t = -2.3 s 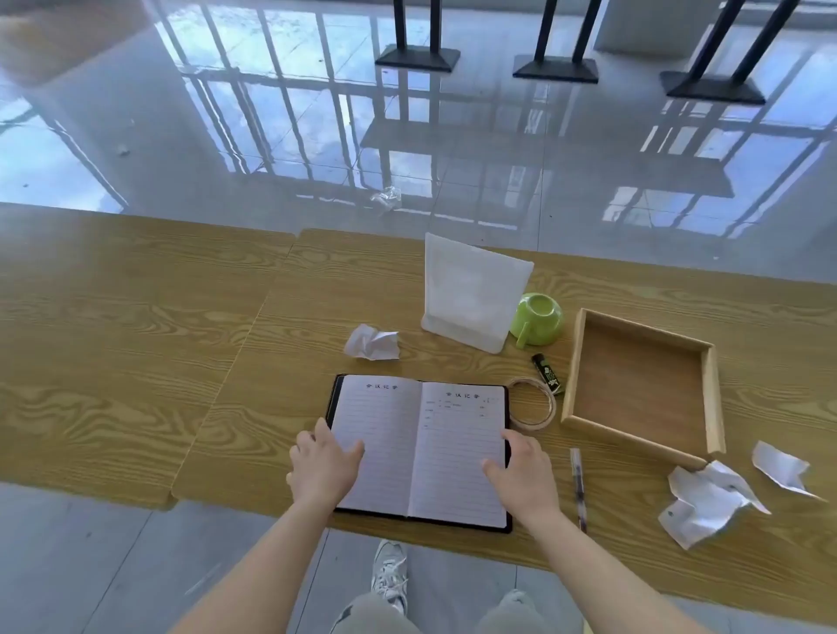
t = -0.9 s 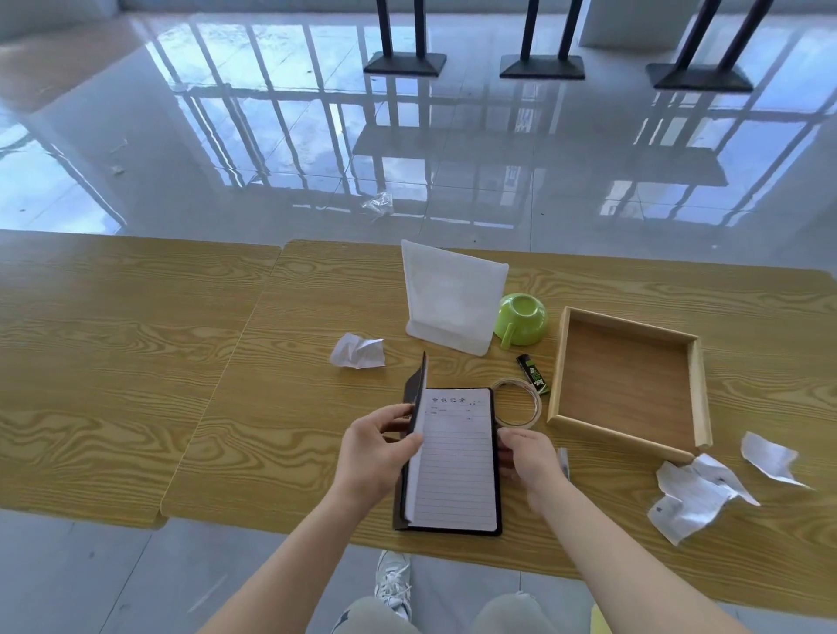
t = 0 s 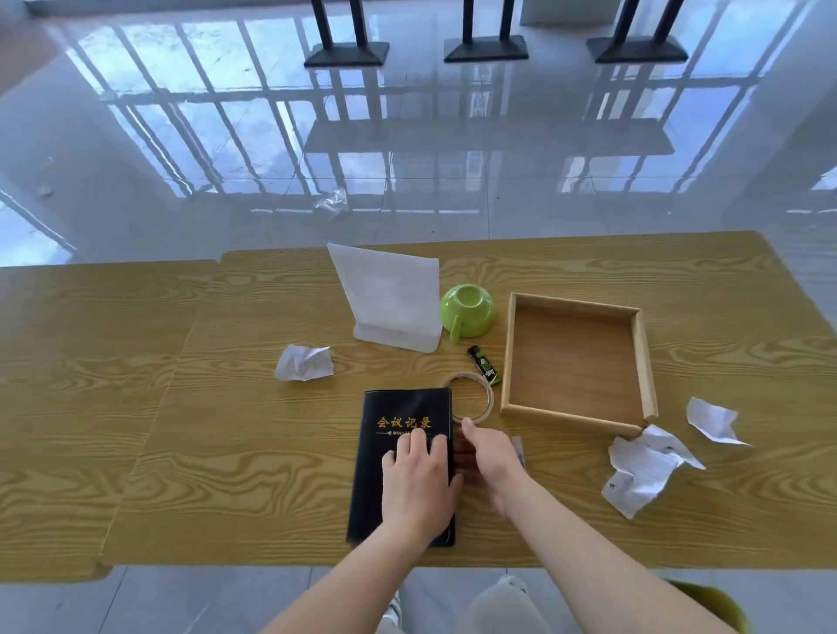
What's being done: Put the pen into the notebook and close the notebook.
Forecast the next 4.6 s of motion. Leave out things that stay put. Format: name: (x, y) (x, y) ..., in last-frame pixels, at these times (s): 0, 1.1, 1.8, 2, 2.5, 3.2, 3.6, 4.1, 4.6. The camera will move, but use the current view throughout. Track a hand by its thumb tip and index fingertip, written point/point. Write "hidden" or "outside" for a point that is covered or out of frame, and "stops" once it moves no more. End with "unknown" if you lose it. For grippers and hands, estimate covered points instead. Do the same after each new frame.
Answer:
black notebook: (403, 465) (401, 459) (393, 458) (392, 459) (385, 463) (358, 464) (374, 462) (385, 456) (392, 455)
pen: (519, 452) (525, 486) (516, 492) (504, 489) (464, 478) (356, 464) hidden hidden hidden
left hand: (460, 469)/(442, 445) (461, 456)/(406, 418) (441, 467)/(407, 419) (430, 461)/(409, 419) (347, 454)/(353, 421) (302, 461)/(303, 423) (334, 455)/(327, 415) (426, 466)/(411, 432) (370, 472)/(349, 442)
right hand: (465, 420)/(442, 437) (517, 464)/(525, 470) (506, 467)/(509, 472) (496, 464)/(497, 465) (463, 454)/(460, 457) (373, 443)/(370, 439) (394, 446)/(380, 436) (452, 429)/(441, 440) (425, 450)/(439, 437)

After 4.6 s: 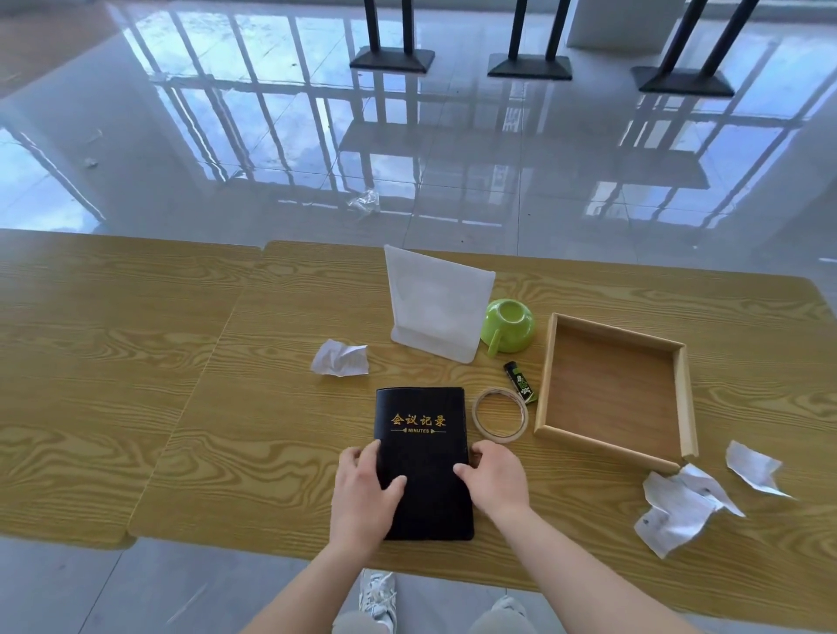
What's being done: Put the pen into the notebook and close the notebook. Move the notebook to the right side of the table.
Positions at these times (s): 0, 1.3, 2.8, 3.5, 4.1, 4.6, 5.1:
black notebook: (424, 461) (451, 437) (762, 387) (795, 406) (794, 397) (806, 376) (804, 354)
left hand: (402, 475)/(382, 443) (425, 441)/(426, 417) (765, 377)/(740, 359) (801, 416)/(778, 368) (806, 457)/(823, 404) outside outside/(835, 363)
right hand: (458, 461)/(471, 449) (486, 445)/(487, 439) (825, 392)/(822, 390) outside outside outside outside

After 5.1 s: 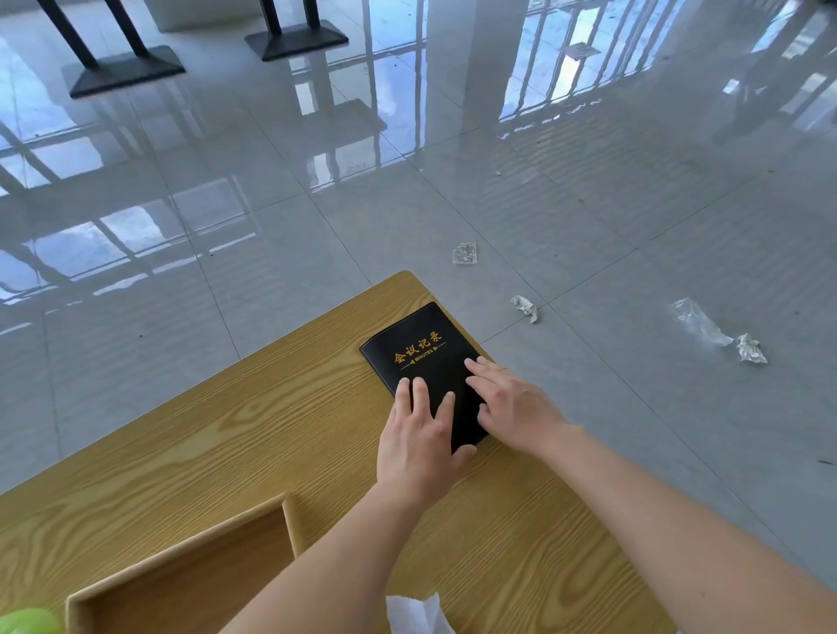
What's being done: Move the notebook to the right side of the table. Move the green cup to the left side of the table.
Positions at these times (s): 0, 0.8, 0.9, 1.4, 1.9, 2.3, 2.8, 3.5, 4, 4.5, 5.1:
black notebook: (429, 376) (427, 372) (428, 369) (438, 362) (438, 362) (438, 362) (438, 362) (438, 362) (438, 362) (438, 362) hidden
green cup: (29, 624) (29, 624) (29, 624) (29, 624) (29, 624) (29, 624) (29, 624) outside outside outside outside
left hand: (475, 441)/(446, 387) (470, 431)/(441, 376) (463, 432)/(433, 379) (391, 475)/(365, 418) outside/(182, 593) outside outside outside outside outside outside
right hand: (485, 396)/(468, 375) (481, 393)/(467, 376) (484, 394)/(466, 370) (435, 428)/(420, 395) (290, 573)/(284, 526) outside outside/(272, 582) outside outside outside outside

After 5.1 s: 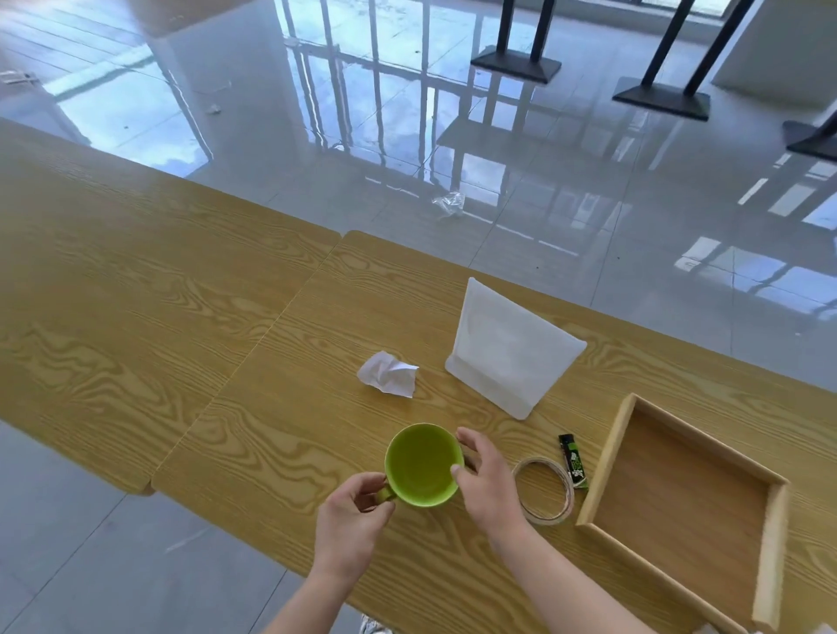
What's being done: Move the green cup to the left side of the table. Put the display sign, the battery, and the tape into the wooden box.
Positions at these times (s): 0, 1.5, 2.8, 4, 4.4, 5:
green cup: (424, 464) (243, 400) (233, 395) stops
left hand: (393, 508)/(391, 482) (222, 439)/(219, 432) (212, 432)/(205, 425) (344, 431)/(336, 397) (414, 428)/(414, 392) (505, 349)/(515, 288)
right hand: (454, 467)/(457, 430) (271, 385)/(272, 377) (260, 381)/(271, 370) (391, 418)/(399, 404) (494, 458)/(500, 444) (599, 533)/(602, 506)

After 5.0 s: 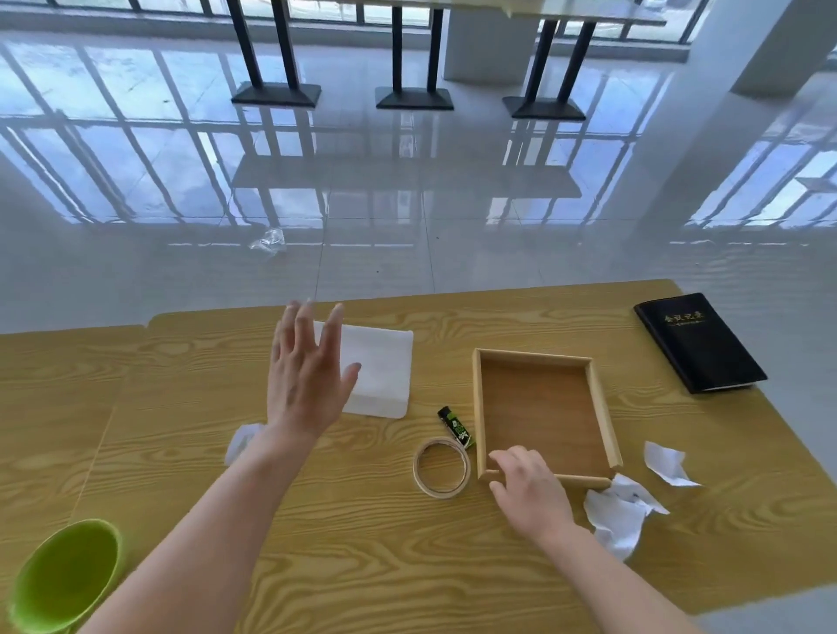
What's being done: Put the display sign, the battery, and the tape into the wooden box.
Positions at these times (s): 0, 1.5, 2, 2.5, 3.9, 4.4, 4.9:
white display sign: (370, 370) (372, 423) (325, 411) (306, 367) (179, 343) (160, 345) (155, 344)
shallow wooden box: (543, 416) (517, 430) (472, 414) (451, 381) (353, 354) (345, 360) (355, 368)
left hand: (351, 369)/(334, 313) (366, 405)/(359, 402) (315, 391)/(311, 390) (293, 340)/(291, 342) (141, 315)/(141, 315) (125, 307)/(114, 306) (107, 372)/(104, 358)
right hand: (494, 476)/(488, 453) (489, 504)/(470, 506) (446, 482)/(431, 495) (417, 435)/(400, 444) (301, 396)/(285, 406) (272, 409)/(262, 410) (145, 275)/(149, 276)

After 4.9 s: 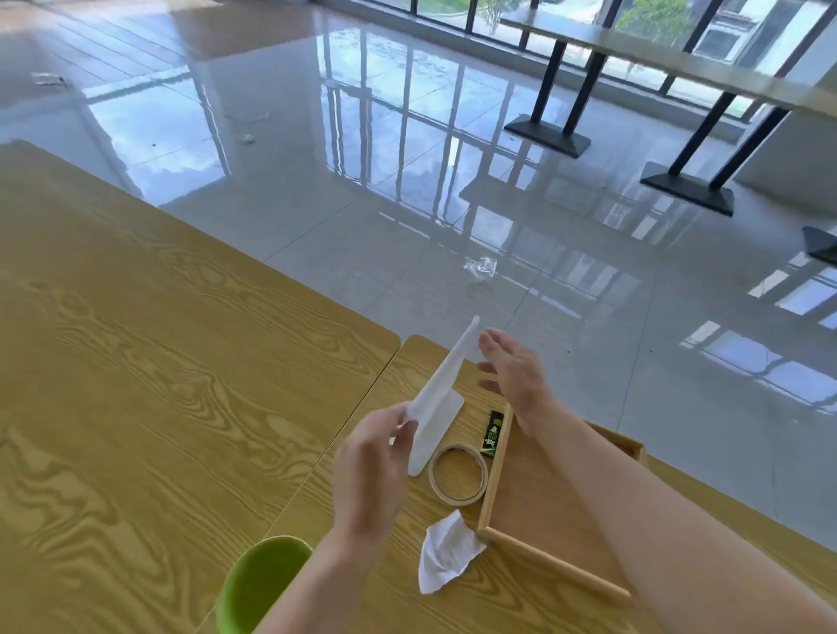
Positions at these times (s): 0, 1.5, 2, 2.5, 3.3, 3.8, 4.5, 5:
white display sign: (438, 397) (411, 353) stops
black and green battery: (492, 434) (492, 434) (492, 434) (492, 434) (484, 446) (489, 431) (523, 457) (508, 444)
roll of tape: (458, 475) (458, 475) (458, 475) (458, 475) (455, 465) (442, 456) (472, 466) (492, 467)
left hand: (410, 425)/(413, 408) (385, 370)/(388, 361) (392, 375)/(386, 355) (448, 471)/(437, 428) (455, 485)/(449, 441) (462, 474)/(431, 414) (491, 492)/(460, 422) (510, 496)/(485, 428)
right hand: (479, 335)/(473, 331) (437, 279)/(428, 286) (441, 270)/(434, 280) (487, 421)/(489, 399) (486, 444)/(485, 418) (488, 436)/(494, 418) (524, 472)/(549, 428) (525, 455)/(529, 426)

